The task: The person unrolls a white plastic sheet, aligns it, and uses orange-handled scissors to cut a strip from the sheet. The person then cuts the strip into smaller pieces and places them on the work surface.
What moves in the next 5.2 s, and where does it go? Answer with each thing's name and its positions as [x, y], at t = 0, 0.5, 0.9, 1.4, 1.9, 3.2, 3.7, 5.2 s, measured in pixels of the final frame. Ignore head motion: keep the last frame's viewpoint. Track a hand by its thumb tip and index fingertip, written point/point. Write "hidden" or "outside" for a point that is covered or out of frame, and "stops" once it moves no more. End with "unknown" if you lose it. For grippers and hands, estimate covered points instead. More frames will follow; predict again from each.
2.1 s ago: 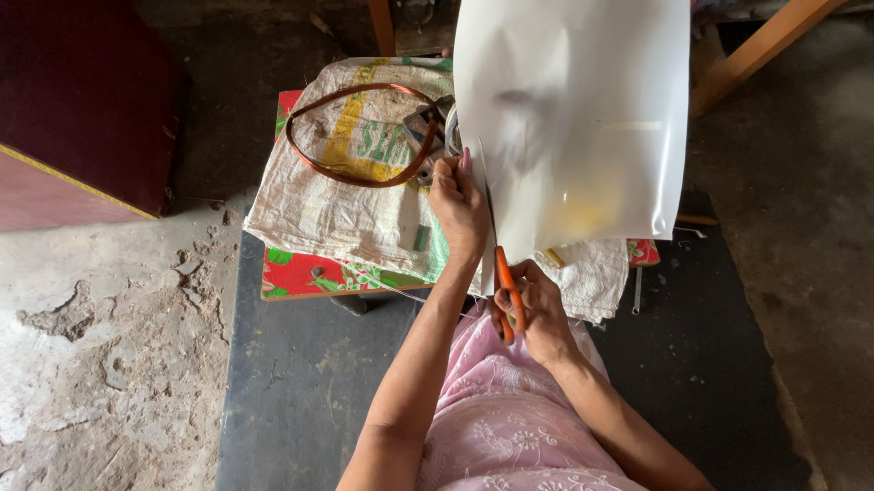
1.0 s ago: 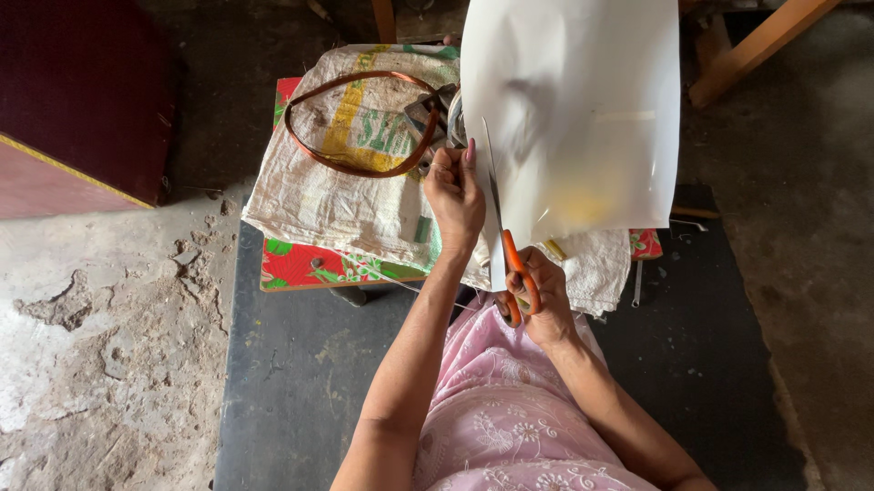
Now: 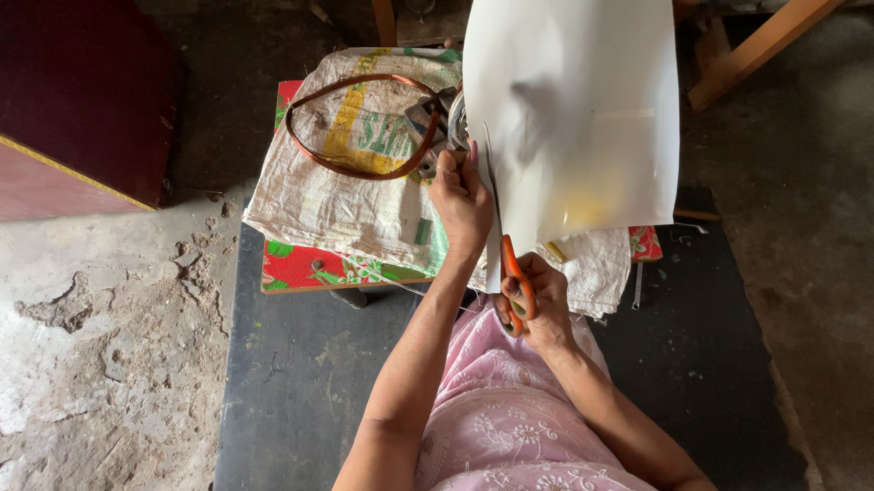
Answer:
white plastic sheet: [574, 112] [585, 115] [585, 121] [582, 117] [570, 117] [563, 98] [560, 98] [571, 137]
left hand: [468, 157]/[468, 174] [471, 162]/[472, 180] [484, 121]/[476, 133] [467, 144]/[468, 160] [460, 154]/[459, 169] [466, 161]/[464, 170] [465, 151]/[458, 170] [489, 122]/[489, 146]

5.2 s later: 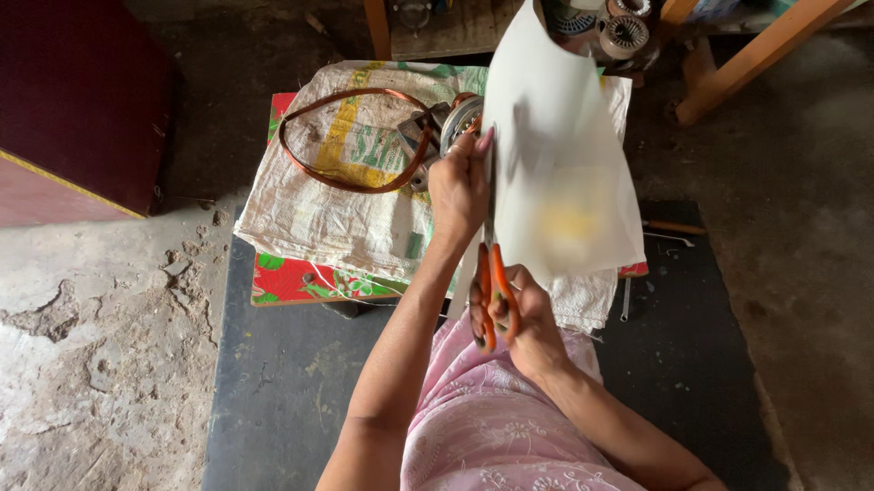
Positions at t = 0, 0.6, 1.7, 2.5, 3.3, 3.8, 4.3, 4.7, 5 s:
white plastic sheet: [560, 157] [574, 149] [581, 150] [581, 152] [586, 150] [575, 158] [577, 161] [586, 161] [586, 164]
left hand: [480, 140]/[479, 164] [466, 148]/[470, 174] [479, 159]/[479, 184] [482, 165]/[480, 189] [483, 134]/[480, 151] [465, 155]/[466, 173] [466, 161]/[470, 177] [474, 162]/[471, 182] [474, 162]/[472, 181]
right hand: [495, 304]/[497, 294] [491, 298]/[489, 277] [511, 291]/[502, 278] [512, 285]/[501, 278] [489, 287]/[493, 278] [488, 283]/[493, 270] [492, 280]/[498, 273] [501, 275]/[498, 266] [492, 274]/[498, 265]

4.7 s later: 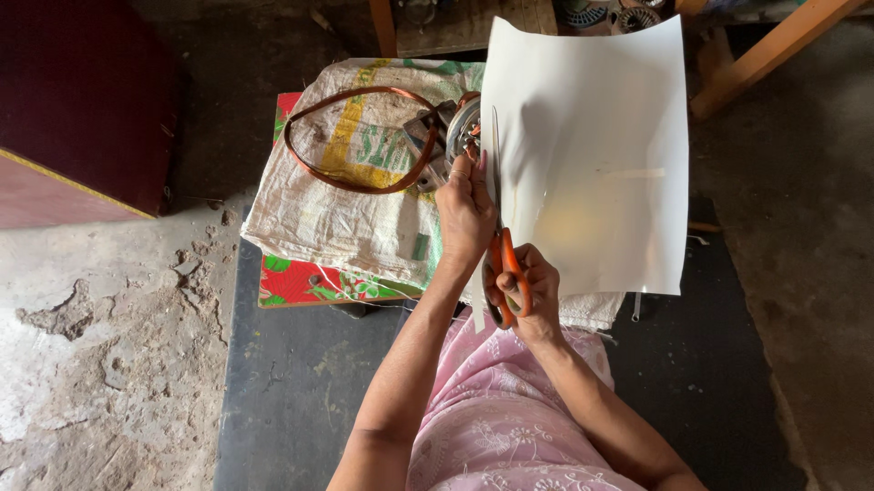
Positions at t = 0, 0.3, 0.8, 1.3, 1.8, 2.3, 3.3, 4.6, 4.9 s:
white plastic sheet: [590, 161] [590, 164] [590, 162] [585, 167] [589, 166] [598, 175] [596, 178] [608, 183] [605, 182]
left hand: [476, 163]/[473, 183] [476, 163]/[474, 182] [478, 136]/[481, 153] [470, 149]/[474, 162] [475, 155]/[477, 170] [476, 158]/[476, 172] [474, 149]/[478, 159] [478, 143]/[484, 162] [481, 143]/[485, 155]
right hand: [504, 277]/[501, 267] [495, 276]/[501, 267] [495, 283]/[499, 270] [495, 277]/[499, 266] [500, 271]/[499, 256] [490, 273]/[499, 261] [491, 268]/[501, 256] stops

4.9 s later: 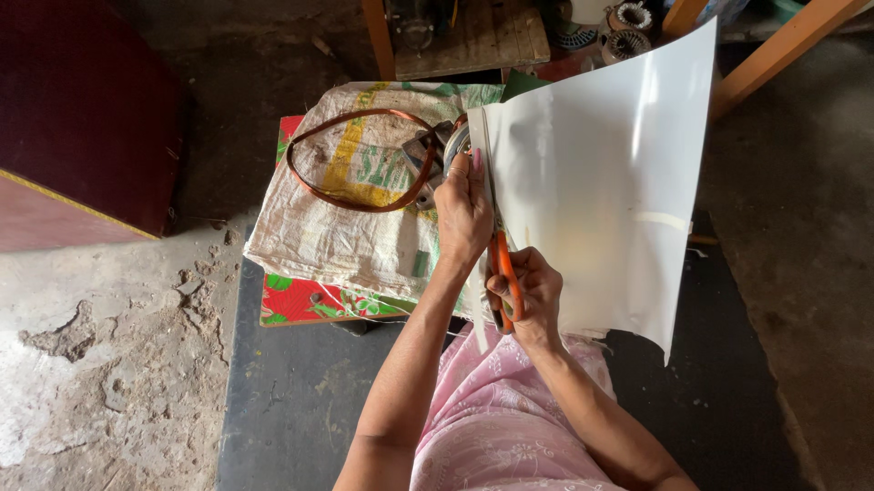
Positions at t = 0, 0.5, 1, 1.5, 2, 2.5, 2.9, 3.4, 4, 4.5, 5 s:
white plastic sheet: [598, 198] [606, 200] [609, 195] [607, 189] [607, 190] [611, 191] [608, 192] [609, 196] [612, 202] [617, 205] [630, 197]
narrow white plastic strip: [478, 293] [479, 296] [476, 294] [486, 281] [484, 280] [484, 284] [482, 283] [481, 287] [463, 311] [460, 323] [463, 347]
left hand: [476, 161]/[481, 173] [483, 170]/[488, 185] [489, 153]/[487, 161] [482, 158]/[491, 162] [479, 166]/[489, 174] [485, 165]/[489, 176] [476, 157]/[483, 171] [478, 166]/[485, 169] [476, 178]/[482, 189] [478, 182]/[483, 194] [480, 204]/[478, 217]
right hand: [491, 280]/[499, 266] [494, 275]/[502, 263] [499, 274]/[506, 264] [510, 268]/[509, 262] [499, 274]/[506, 262] [500, 273]/[509, 262] [494, 278]/[504, 267] [497, 274]/[507, 266] [494, 274]/[502, 265] [515, 273]/[507, 265] [510, 301]/[496, 275]

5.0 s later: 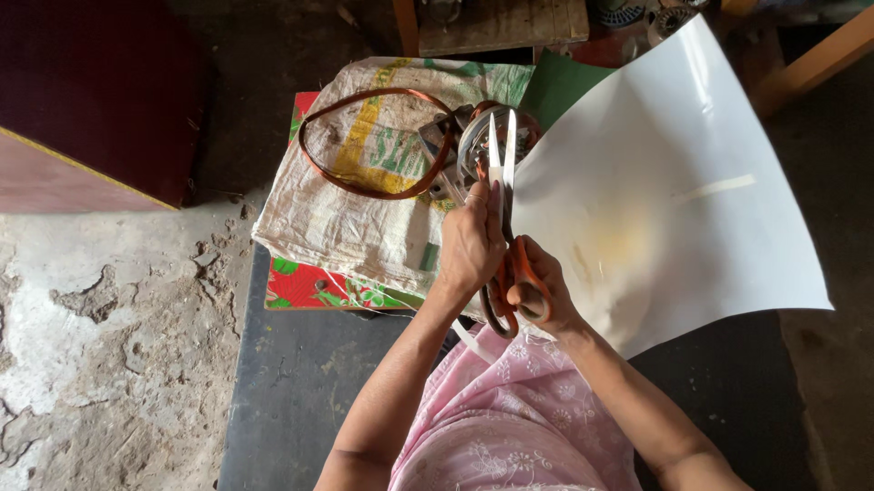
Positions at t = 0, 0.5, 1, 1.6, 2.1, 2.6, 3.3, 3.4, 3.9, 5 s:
white plastic sheet: [658, 194] [676, 183] [676, 183] [679, 181] [680, 180] [666, 197] [666, 197] [666, 197] [665, 200] [502, 130]
orange-handled scissors: [509, 237] [518, 242] [522, 237] [530, 231] [534, 229] [539, 232] [557, 221] [560, 221] [558, 220] [599, 252]
narrow white plastic strip: [467, 338] [513, 301] [509, 307] [514, 309] [514, 319] [535, 185] [419, 189] [424, 201] stops
left hand: [495, 193]/[493, 205] [505, 211]/[497, 223] [508, 205]/[500, 218] [514, 215]/[507, 217] [520, 224]/[514, 212] [504, 216]/[502, 218] [372, 101]/[359, 102] [451, 169]/[454, 172] [535, 233]/[529, 225] [363, 137]/[380, 138]
right hand: [518, 297]/[506, 267] [530, 301]/[514, 270] [536, 292]/[523, 271] [551, 282]/[531, 256] [552, 284]/[518, 237] [565, 268]/[534, 245] [582, 256]/[543, 229] [584, 256]/[545, 226] [582, 250]/[546, 227] [589, 249]/[603, 242]

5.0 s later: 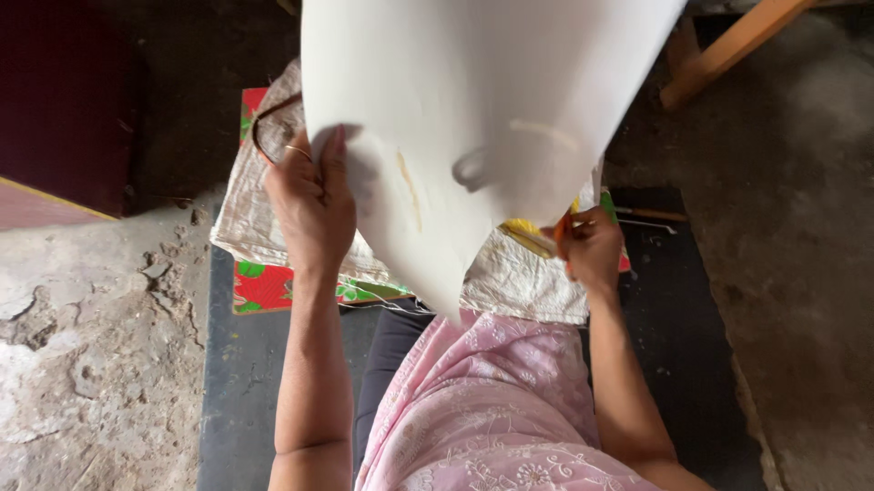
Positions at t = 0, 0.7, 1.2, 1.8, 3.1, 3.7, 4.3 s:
white plastic sheet: [471, 116] [490, 112] [547, 146] [602, 155] [660, 109] [642, 116] [635, 116]
left hand: [335, 129]/[352, 130] [347, 135]/[353, 145] [453, 175]/[442, 147] [521, 312]/[486, 158] [520, 190]/[557, 101] [546, 155]/[531, 92] [536, 165]/[564, 107]
right hand: [554, 230]/[567, 223] [598, 194]/[608, 149] [613, 179]/[595, 179] [630, 181]/[617, 172] [685, 230]/[628, 163] [654, 240]/[612, 194] [652, 232]/[604, 168]

